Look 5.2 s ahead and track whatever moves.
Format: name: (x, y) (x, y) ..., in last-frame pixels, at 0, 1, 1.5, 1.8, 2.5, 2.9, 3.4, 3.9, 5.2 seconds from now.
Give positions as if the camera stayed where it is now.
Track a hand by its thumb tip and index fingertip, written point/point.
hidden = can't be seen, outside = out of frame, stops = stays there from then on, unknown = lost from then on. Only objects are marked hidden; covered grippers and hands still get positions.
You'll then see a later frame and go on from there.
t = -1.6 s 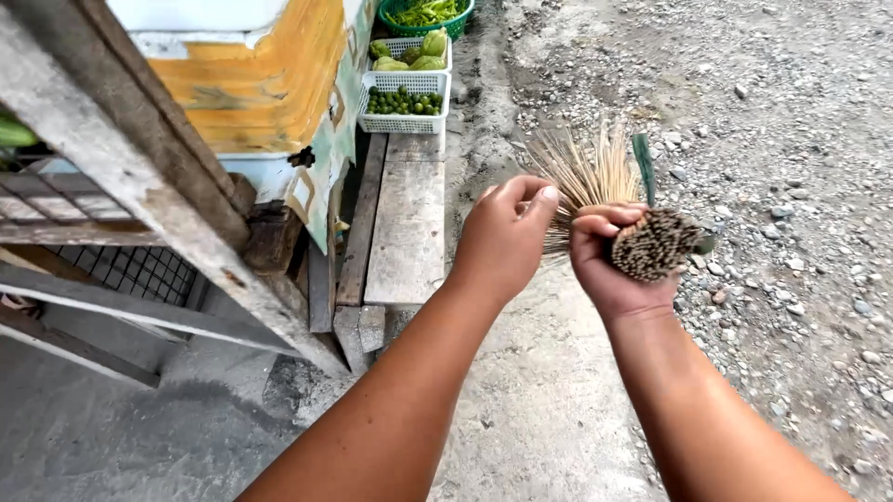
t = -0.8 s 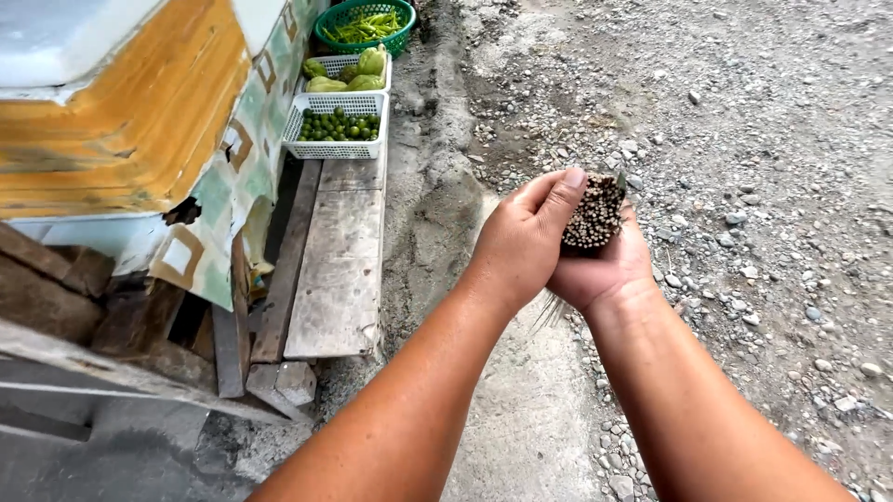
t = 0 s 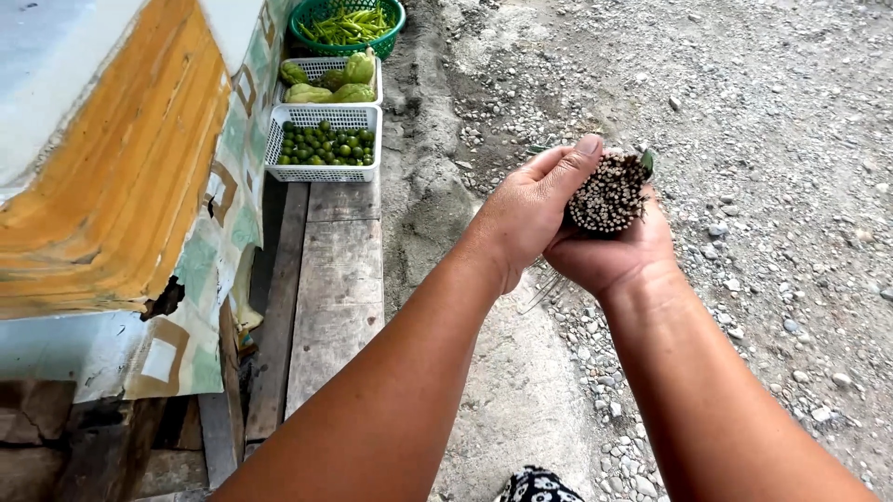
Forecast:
stick broom with green tie: (604, 198) (519, 61) (518, 109) (500, 121) (480, 45) (515, 128) (560, 103) (623, 13) outside
left hand: (593, 142)/(601, 160) outside/(502, 22) outside outside outside (535, 4)/outside (586, 3)/outside outside outside
right hand: (616, 157)/(588, 142) (504, 40)/(488, 23) (500, 12)/outside outside outside (490, 23)/(468, 16) (554, 31)/(527, 10) (597, 3)/(579, 8) outside

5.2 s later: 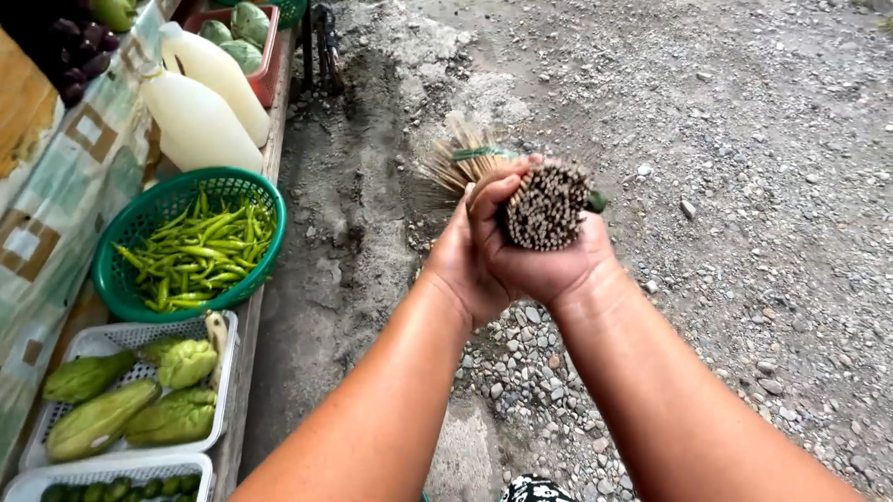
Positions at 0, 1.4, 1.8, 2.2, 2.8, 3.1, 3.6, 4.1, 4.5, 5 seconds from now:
stick broom with green tie: (527, 195) outside outside outside outside outside outside (747, 139) (787, 360) outside
left hand: (469, 184)/(519, 185) outside/(619, 15) outside outside outside outside (622, 64)/(603, 40) (802, 230)/(739, 289) (765, 435)/(720, 458) outside
right hand: (539, 164)/(541, 159) outside outside outside outside outside outside (766, 13)/(775, 53) (710, 186)/(669, 233) outside

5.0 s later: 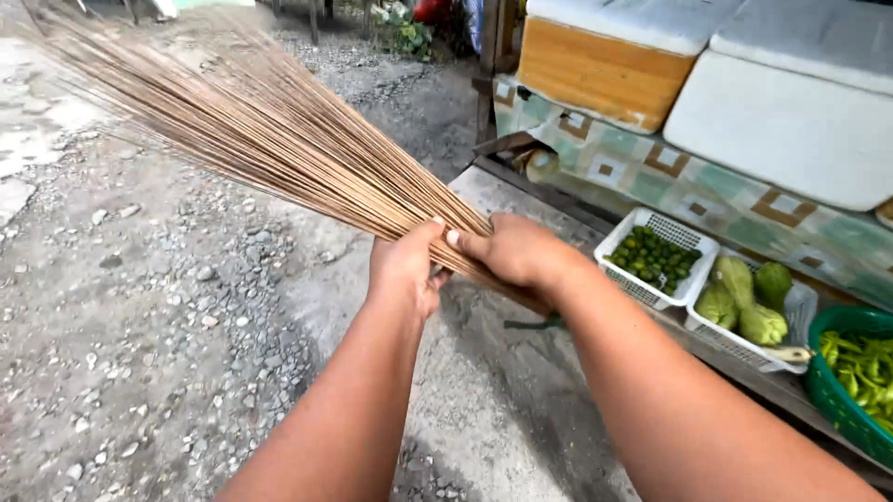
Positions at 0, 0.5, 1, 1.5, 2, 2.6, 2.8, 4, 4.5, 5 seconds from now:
stick broom with green tie: (363, 188) (333, 110) (340, 56) (328, 21) (352, 46) (380, 25) (395, 20) (424, 38) (417, 39) (413, 48)
left hand: (439, 225)/(422, 216) (381, 132)/(369, 126) (378, 69)/(369, 72) (351, 32)/(351, 36) (369, 41)/(372, 52) (381, 16)/(381, 26) (390, 12)/(392, 20) (416, 23)/(425, 33) (413, 27)/(422, 36) (414, 34)/(422, 41)
right hand: (454, 248)/(494, 256) (391, 134)/(421, 144) (388, 71)/(404, 77) (364, 33)/(377, 44) (398, 63)/(413, 68) (410, 37)/(425, 59) (418, 33)/(425, 53) outside outside outside

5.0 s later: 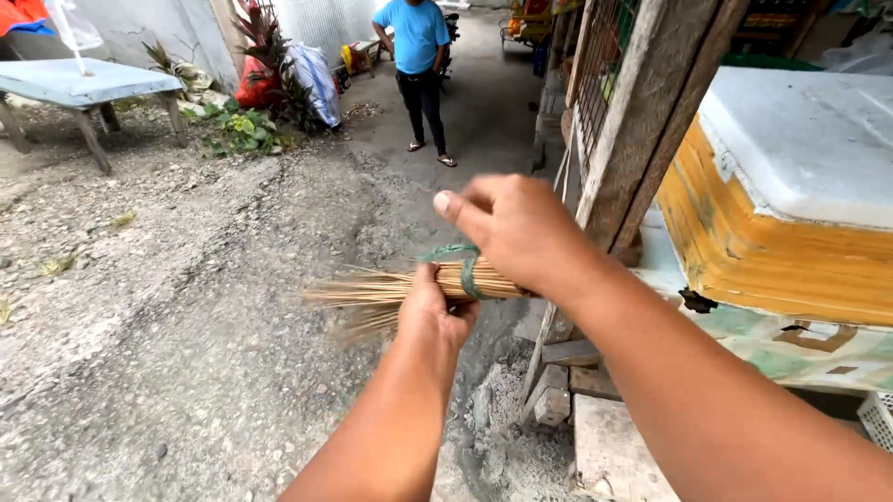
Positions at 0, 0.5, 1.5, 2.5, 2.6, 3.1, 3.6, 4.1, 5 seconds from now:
stick broom with green tie: (433, 283) (451, 282) (518, 228) (455, 319) (524, 303) (602, 390) outside hidden hidden
left hand: (426, 259)/(443, 263) (439, 265)/(461, 270) (543, 282)/(496, 227) (556, 324)/(555, 279) (552, 332)/(548, 273) (648, 414)/(654, 347) outside unknown
right hand: (433, 198)/(453, 197) (496, 144)/(508, 184) (511, 218)/(530, 184) (501, 202)/(518, 202) (558, 177)/(550, 192) (721, 299)/(696, 309) outside unknown

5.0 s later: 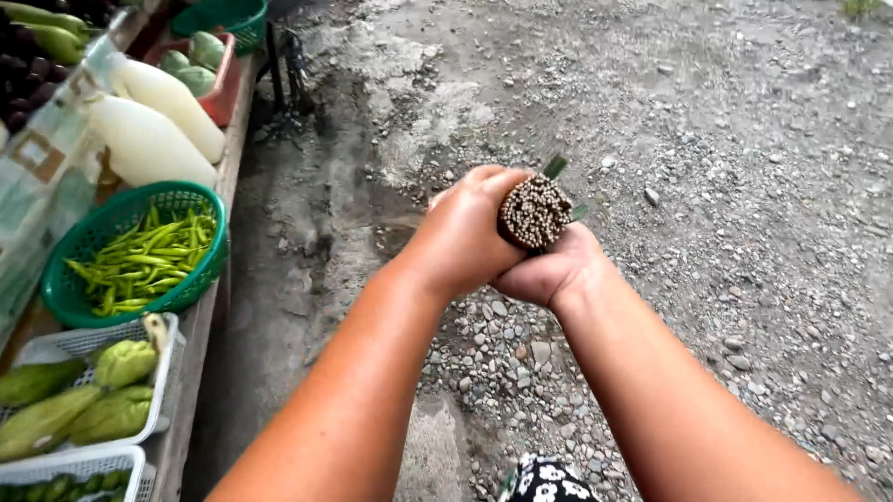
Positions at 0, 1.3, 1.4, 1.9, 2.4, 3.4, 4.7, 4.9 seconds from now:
stick broom with green tie: (534, 216) outside outside outside outside outside outside outside
left hand: (537, 234)/(529, 169) outside outside outside outside outside outside outside
right hand: (502, 193)/(467, 180) outside outside outside outside outside outside outside

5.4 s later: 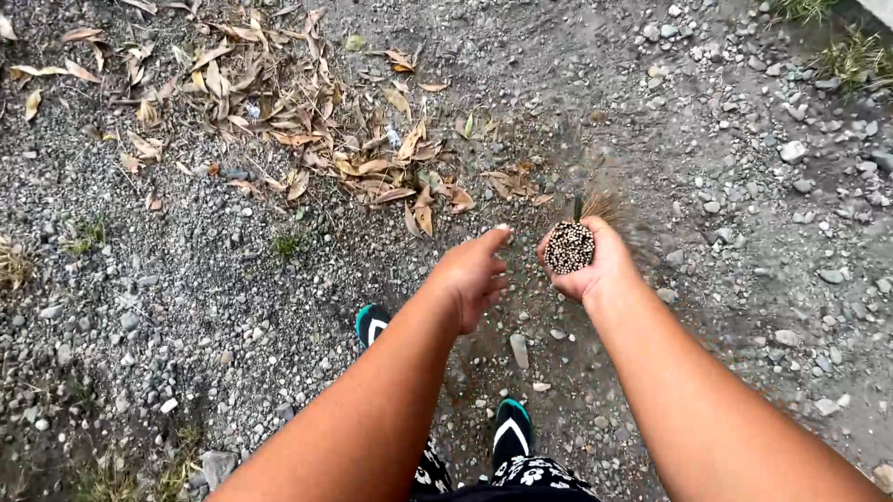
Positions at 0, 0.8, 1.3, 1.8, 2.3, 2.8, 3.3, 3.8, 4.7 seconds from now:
stick broom with green tie: (576, 237) (375, 98) (192, 20) (211, 95) (301, 93) (262, 75) (326, 83) (325, 74) (533, 151)
left hand: (503, 226)/(501, 240) (311, 79)/(355, 111) (174, 66)/(235, 94) (166, 62)/(215, 71) (264, 74)/(279, 78) (226, 83)/(253, 79) (299, 101)/(318, 96) (306, 79)/(317, 70) (437, 104)/(447, 131)
right hand: (579, 217)/(566, 221) (374, 83)/(356, 96) (230, 25)/(199, 44) (247, 81)/(224, 77) (299, 80)/(283, 84) (265, 84)/(244, 90) (321, 92)/(304, 97) (330, 79)/(316, 87) (539, 132)/(524, 134)

